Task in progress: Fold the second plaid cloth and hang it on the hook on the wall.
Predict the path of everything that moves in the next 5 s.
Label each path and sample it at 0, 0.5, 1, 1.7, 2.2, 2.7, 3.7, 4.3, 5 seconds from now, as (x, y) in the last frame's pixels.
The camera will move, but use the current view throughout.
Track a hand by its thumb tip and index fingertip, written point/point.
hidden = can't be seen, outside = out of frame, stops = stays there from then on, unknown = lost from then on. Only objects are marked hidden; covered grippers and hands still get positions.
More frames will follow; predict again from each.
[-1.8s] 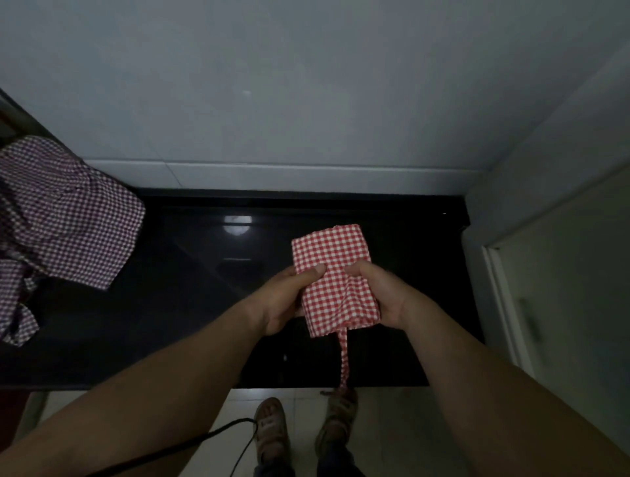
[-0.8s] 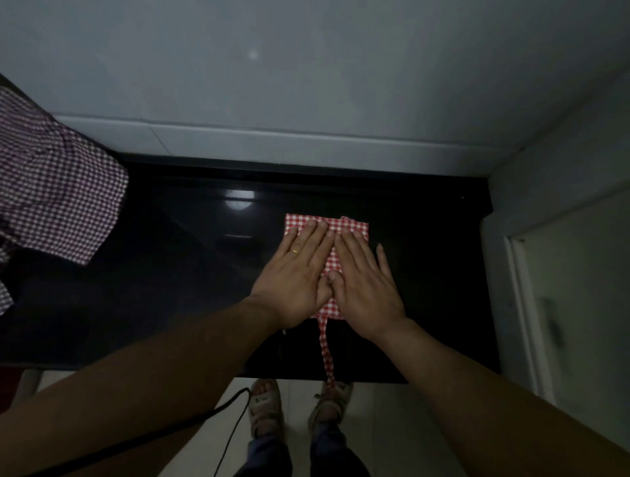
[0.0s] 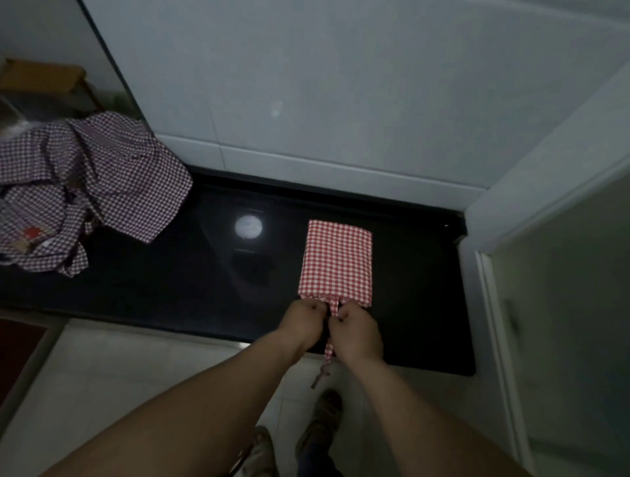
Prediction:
red and white gingham apron: (337, 264) (337, 265) (340, 262) (348, 270) (304, 205) (323, 271) (318, 271) (321, 268) (319, 264)
left hand: (319, 310)/(325, 323) (323, 305)/(318, 307) (343, 277)/(331, 288) (348, 265)/(322, 260) (303, 226)/(325, 198) (337, 318)/(344, 273) (277, 265)/(271, 258) (364, 236)/(363, 242) (321, 241)/(314, 241)
right hand: (336, 318)/(336, 327) (350, 327)/(347, 339) (358, 237)/(346, 226) (346, 226)/(346, 238) (343, 210)/(323, 208) (365, 266)/(362, 267) (331, 277)/(328, 269) (330, 256)/(329, 253) (327, 246)/(324, 249)

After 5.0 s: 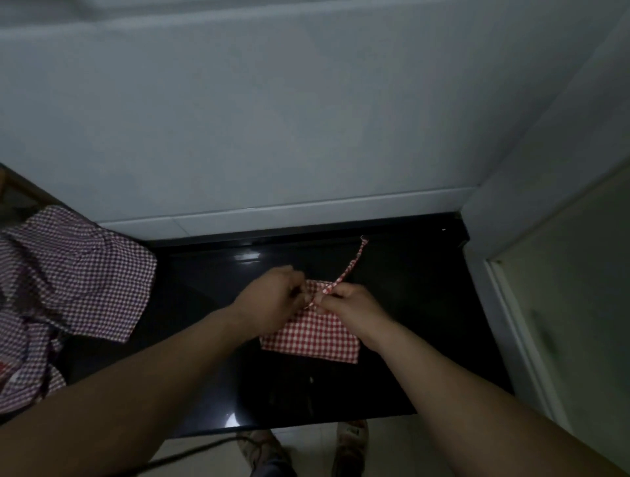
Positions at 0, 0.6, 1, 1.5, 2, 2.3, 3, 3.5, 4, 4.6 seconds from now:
red and white gingham apron: (312, 323) (312, 322) (312, 322) (315, 316) (324, 313) (324, 312) (320, 310) (326, 314) (312, 319) (312, 319)
left hand: (307, 297)/(300, 299) (322, 304)/(328, 293) (311, 303)/(306, 302) (275, 303)/(271, 302) (319, 305)/(313, 306) (323, 309)/(317, 302) (317, 298)/(308, 317) (317, 304)/(311, 304) (297, 290)/(301, 293) (305, 298)/(304, 271)
right hand: (316, 299)/(314, 302) (317, 310)/(316, 304) (320, 307)/(317, 304) (363, 313)/(369, 325) (361, 311)/(368, 320) (365, 308)/(368, 320) (319, 313)/(315, 314) (344, 318)/(346, 325) (311, 302)/(305, 308) (311, 304)/(307, 315)

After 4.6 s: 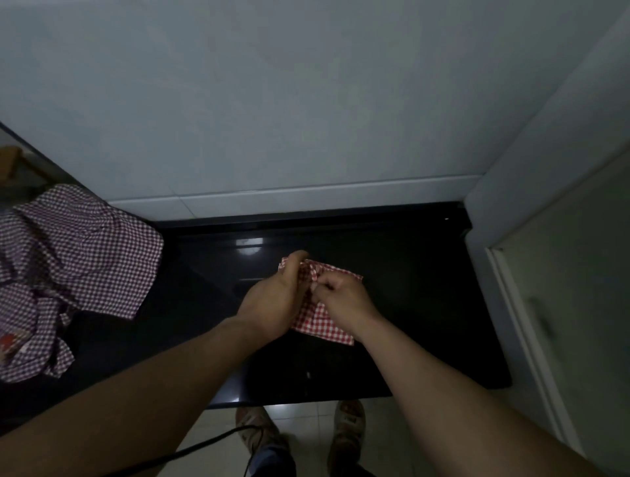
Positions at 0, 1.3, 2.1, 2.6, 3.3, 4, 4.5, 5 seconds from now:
red and white gingham apron: (315, 300) (313, 303) (319, 302) (310, 304) (308, 302) (303, 304) (307, 296) (293, 291)
left hand: (309, 278)/(308, 252) (316, 290)/(304, 302) (319, 302)/(321, 298) (306, 293)/(289, 292) (295, 269)/(284, 266) (280, 269)/(269, 270) (272, 277)/(271, 286) (279, 240)/(272, 251)
right hand: (314, 286)/(310, 296) (316, 291)/(318, 293) (326, 297)/(327, 306) (325, 304)/(329, 311) (329, 317)/(327, 310) (324, 319)/(324, 307) (292, 328)/(303, 284) (292, 269)/(292, 260)

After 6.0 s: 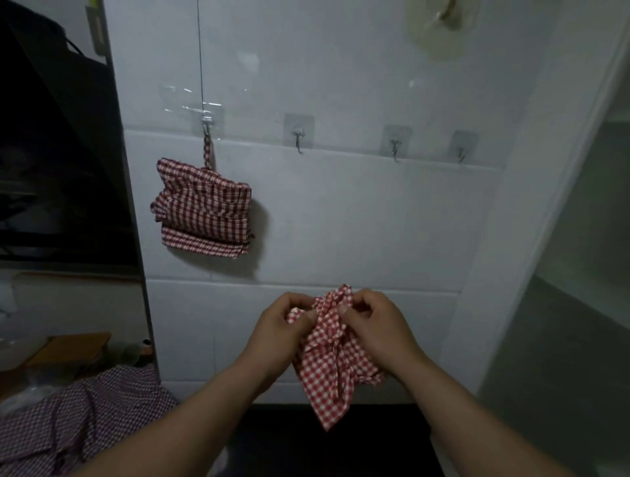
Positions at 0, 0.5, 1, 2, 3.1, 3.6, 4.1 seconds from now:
red and white gingham apron: (333, 354) (327, 326) (311, 263) (300, 246) (302, 221) (299, 220) (296, 219)
left hand: (312, 314)/(315, 307) (328, 260)/(322, 268) (295, 199)/(299, 208) (305, 187)/(312, 195) (299, 163)/(297, 174) (291, 214)/(293, 187) (294, 248)/(302, 214)
right hand: (340, 307)/(345, 312) (329, 273)/(331, 278) (319, 191)/(317, 203) (303, 221)/(313, 172) (311, 191)/(315, 179) (310, 191)/(323, 190) (313, 210)/(324, 197)

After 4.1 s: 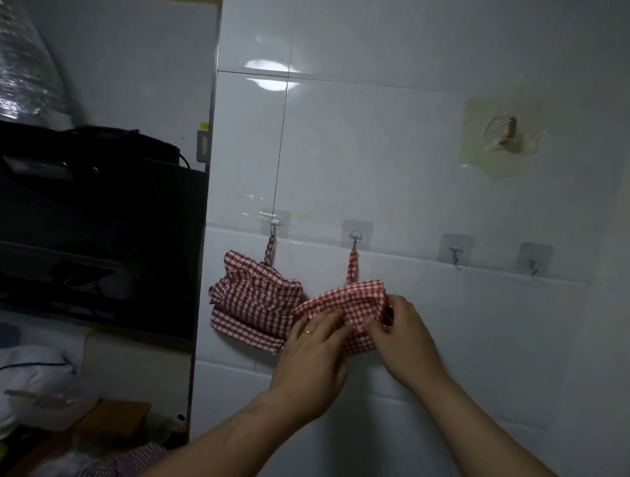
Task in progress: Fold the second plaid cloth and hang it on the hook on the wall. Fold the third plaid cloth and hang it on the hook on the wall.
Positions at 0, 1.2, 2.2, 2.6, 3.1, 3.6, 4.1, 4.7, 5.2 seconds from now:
dark maroon checked apron with patch: (133, 461) (133, 461) outside outside outside outside outside outside outside
left hand: (345, 358)/(355, 321) (262, 417)/(267, 405) outside outside outside/(105, 473) (131, 448)/(117, 458) outside outside outside
right hand: (366, 317)/(378, 303) (278, 451)/(277, 456) outside outside outside (197, 464)/(195, 470) (237, 419)/(236, 429) outside outside

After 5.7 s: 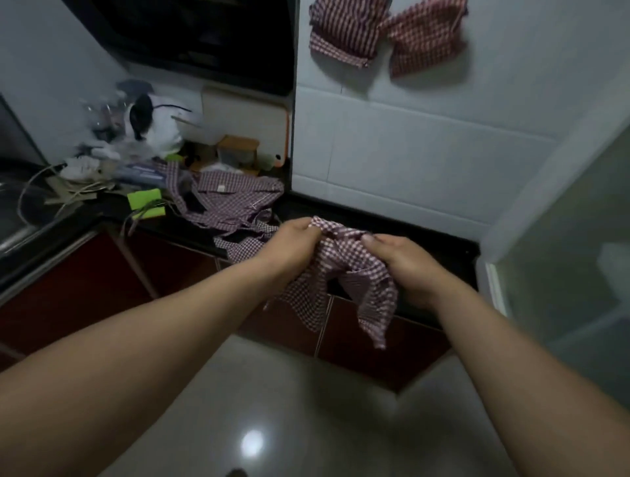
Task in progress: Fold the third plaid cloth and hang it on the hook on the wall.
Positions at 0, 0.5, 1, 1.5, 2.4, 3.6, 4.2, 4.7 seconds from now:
dark maroon checked apron with patch: (335, 275) (349, 275) (310, 348) (297, 349) (261, 337) (313, 301) (320, 301) (317, 308)
left hand: (317, 233)/(331, 241) (269, 162)/(263, 197) (336, 250)/(336, 263) (341, 282)/(357, 274) (267, 247)/(318, 224) (263, 220)/(253, 223) (258, 204)/(250, 201) (268, 201)/(254, 197)
right hand: (362, 243)/(350, 253) (449, 188)/(429, 193) (348, 243)/(334, 251) (336, 266)/(328, 265) (351, 262)/(355, 262) (420, 224)/(444, 223) (427, 211)/(433, 216) (431, 224)/(441, 226)

